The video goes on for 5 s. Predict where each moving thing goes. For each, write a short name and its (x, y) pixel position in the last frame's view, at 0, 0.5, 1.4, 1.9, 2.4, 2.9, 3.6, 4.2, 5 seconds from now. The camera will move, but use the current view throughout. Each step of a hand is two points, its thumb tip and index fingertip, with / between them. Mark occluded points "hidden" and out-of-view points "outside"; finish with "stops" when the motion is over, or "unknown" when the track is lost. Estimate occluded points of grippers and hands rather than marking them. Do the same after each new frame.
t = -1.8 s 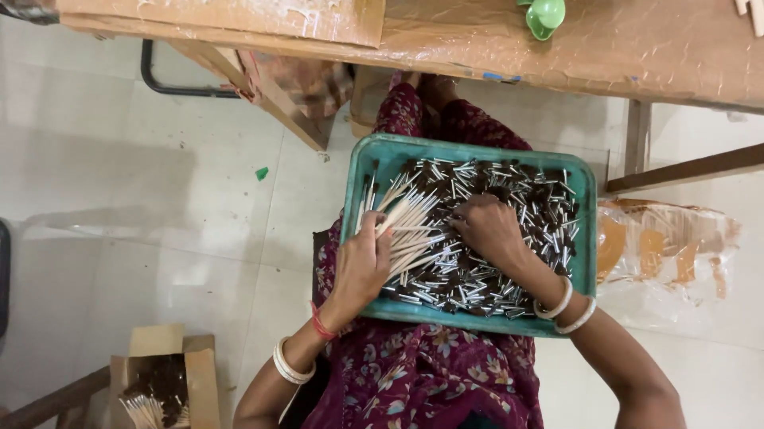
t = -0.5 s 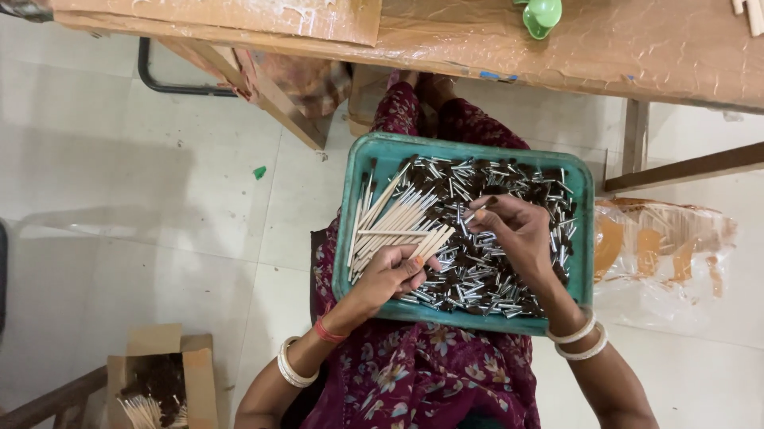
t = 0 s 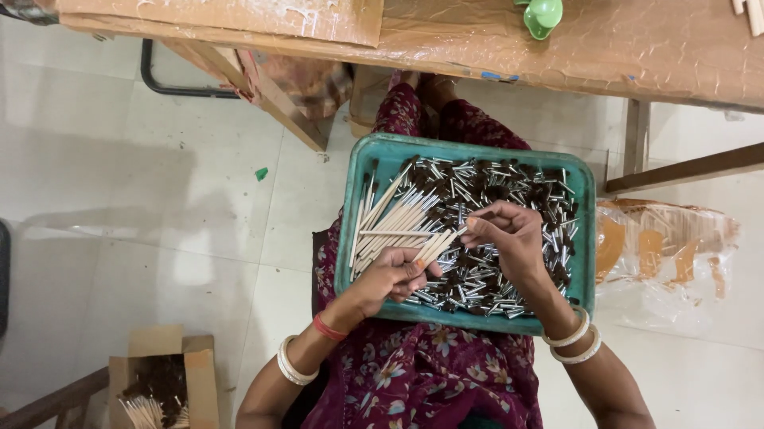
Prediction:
small bunch of wooden brush handles: (432, 249) (422, 244) (435, 243) (441, 254) (436, 252) (404, 231) (432, 250) (438, 257) (435, 249)
dark brush head with metal ferrule: hidden hidden (497, 216) (483, 223) (472, 232) hidden hidden hidden hidden
dark brush head with metal ferrule: hidden hidden hidden hidden hidden hidden hidden (479, 228) (463, 229)
left hand: (424, 261)/(435, 275) (403, 251)/(405, 246) (427, 256)/(438, 266) (432, 262)/(443, 278) (425, 260)/(432, 266) (405, 238)/(403, 231) (427, 255)/(444, 265) (429, 258)/(446, 276) (426, 255)/(427, 252)
right hand: (474, 222)/(471, 216) (460, 221)/(458, 219) (495, 221)/(496, 213) (483, 229)/(478, 220) (473, 233)/(472, 232) (487, 228)/(484, 223) (508, 235)/(484, 226) (481, 239)/(482, 222) (464, 227)/(465, 231)

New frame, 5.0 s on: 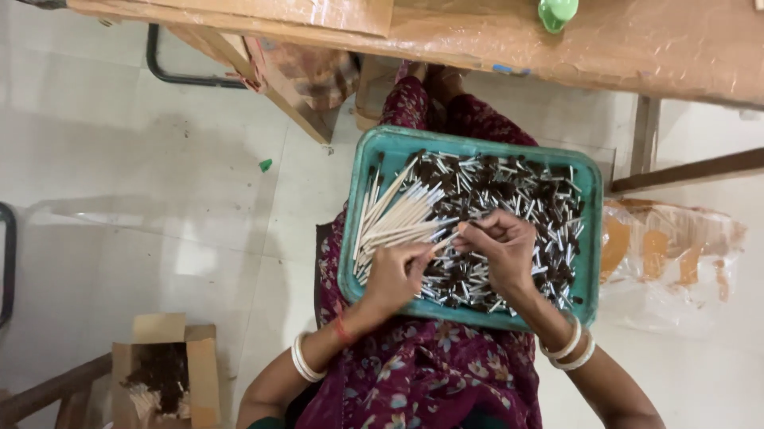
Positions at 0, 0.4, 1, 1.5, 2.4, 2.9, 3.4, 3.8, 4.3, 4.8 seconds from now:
small bunch of wooden brush handles: (439, 245) (418, 244) hidden hidden hidden hidden hidden hidden hidden hidden
large bundle of wooden brush handles: hidden hidden outside outside outside (444, 222) (415, 220) (424, 243) (423, 236) (425, 237)
left hand: (430, 252)/(431, 248) (410, 250)/(403, 240) (405, 249)/(407, 241) (401, 265)/(410, 244) (435, 224)/(436, 213) (471, 243)/(473, 206) (427, 208)/(429, 191) (442, 244)/(447, 228) (437, 233)/(439, 220) (437, 233)/(438, 219)
right hand: (469, 224)/(470, 229) (466, 194)/(462, 169) outside outside outside (443, 267)/(429, 233) (439, 251)/(439, 223) (449, 233)/(447, 220) (457, 234)/(457, 210) (457, 253)/(448, 247)

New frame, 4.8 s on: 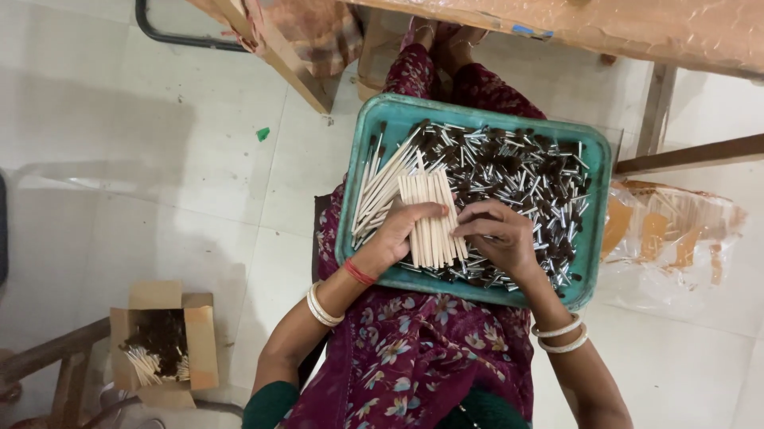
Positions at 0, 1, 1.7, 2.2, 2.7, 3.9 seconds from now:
bunch of wooden brush handles: hidden (508, 188) (512, 215) (500, 201) (488, 208) (499, 235)
left hand: (444, 214)/(444, 200) (448, 210)/(449, 191) (448, 209)/(452, 197) (461, 227)/(456, 209) (450, 210)/(445, 191) (446, 203)/(448, 192)
right hand: (463, 235)/(455, 229) (509, 194)/(496, 209) (496, 207)/(493, 210) (465, 212)/(468, 202) (457, 226)/(458, 222) (486, 229)/(480, 228)

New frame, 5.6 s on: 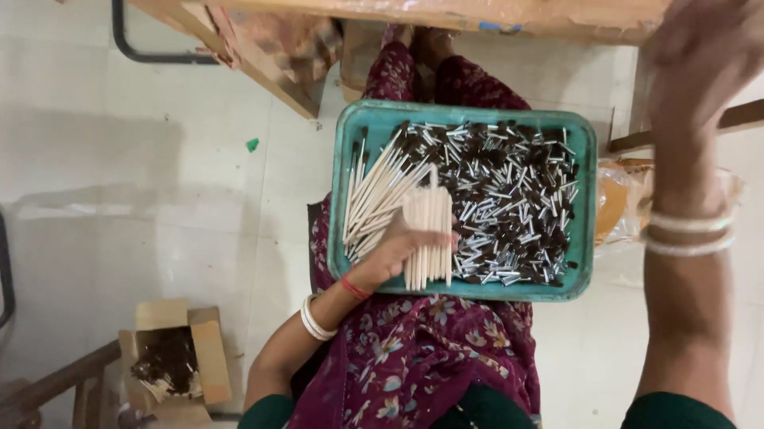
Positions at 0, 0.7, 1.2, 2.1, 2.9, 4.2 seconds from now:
large bundle of wooden brush handles: (427, 236) (415, 220) (417, 227) stops
bunch of wooden brush handles: hidden (464, 237) (537, 176) (483, 175) (485, 172) (495, 174)
left hand: (448, 238)/(435, 202) (430, 213)/(430, 198) (439, 220)/(435, 202) (443, 222)/(440, 199) (444, 221)/(442, 203) (438, 217)/(446, 201)
right hand: (753, 1)/(691, 51) (450, 242)/(437, 225) (512, 169)/(501, 185) (446, 204)/(450, 196) (469, 188)/(473, 183) (469, 172)/(474, 190)

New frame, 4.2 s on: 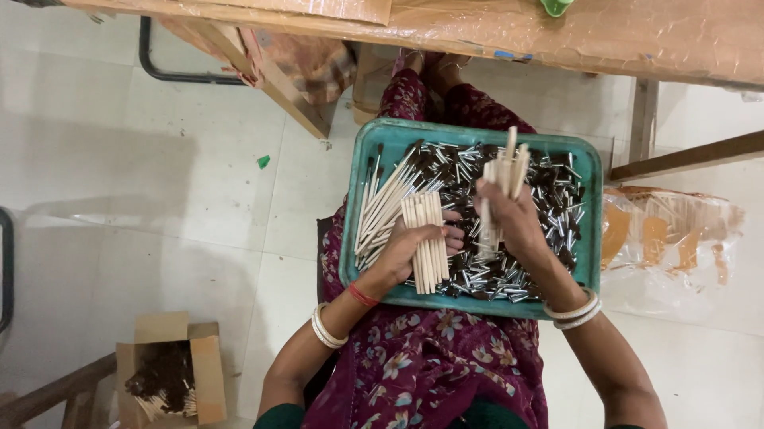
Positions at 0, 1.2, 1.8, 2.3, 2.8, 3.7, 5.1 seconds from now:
large bundle of wooden brush handles: (426, 241) (425, 233) (426, 234) (424, 231) (438, 260) (434, 248) (422, 233)
bunch of wooden brush handles: (501, 191) (500, 219) (524, 182) (491, 236) (575, 169) (603, 114) (469, 242)
left hand: (445, 231)/(453, 216) (446, 223)/(420, 209) (439, 223)/(447, 202) (438, 217)/(437, 203) (456, 255)/(464, 240) (455, 251)/(451, 230) (437, 221)/(434, 208)
right hand: (477, 188)/(481, 205) (457, 238)/(455, 227) (500, 175)/(499, 185) (460, 237)/(454, 222) (550, 167)/(537, 182) (549, 138)/(559, 120) (454, 255)/(439, 233)

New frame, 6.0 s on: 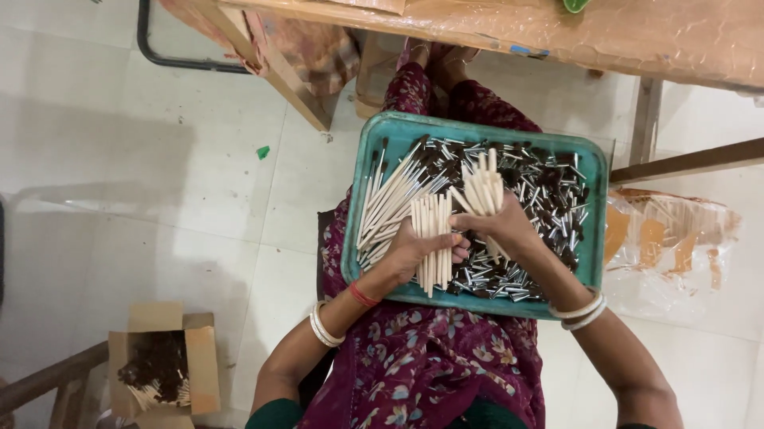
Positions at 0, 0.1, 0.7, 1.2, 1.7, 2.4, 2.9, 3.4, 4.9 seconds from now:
large bundle of wooden brush handles: (432, 242) (432, 242) (426, 227) (425, 230) (417, 227) (429, 240) (425, 227) (423, 230) (427, 238)
bunch of wooden brush handles: (485, 199) (488, 194) (503, 213) (465, 243) (498, 244) (486, 188) (492, 225) (461, 257) hidden
left hand: (456, 237)/(458, 224) (455, 233)/(459, 222) (433, 211)/(446, 201) (441, 214)/(442, 205) (430, 206)/(437, 197) (449, 226)/(454, 215) (437, 209)/(442, 194) (437, 216)/(443, 201) (438, 226)/(449, 221)
right hand: (457, 220)/(468, 202) (460, 215)/(470, 200) (471, 229)/(475, 217) (449, 255)/(437, 233) (478, 255)/(471, 238) (458, 203)/(465, 186) (463, 234)/(461, 219) (453, 259)/(437, 244) unknown

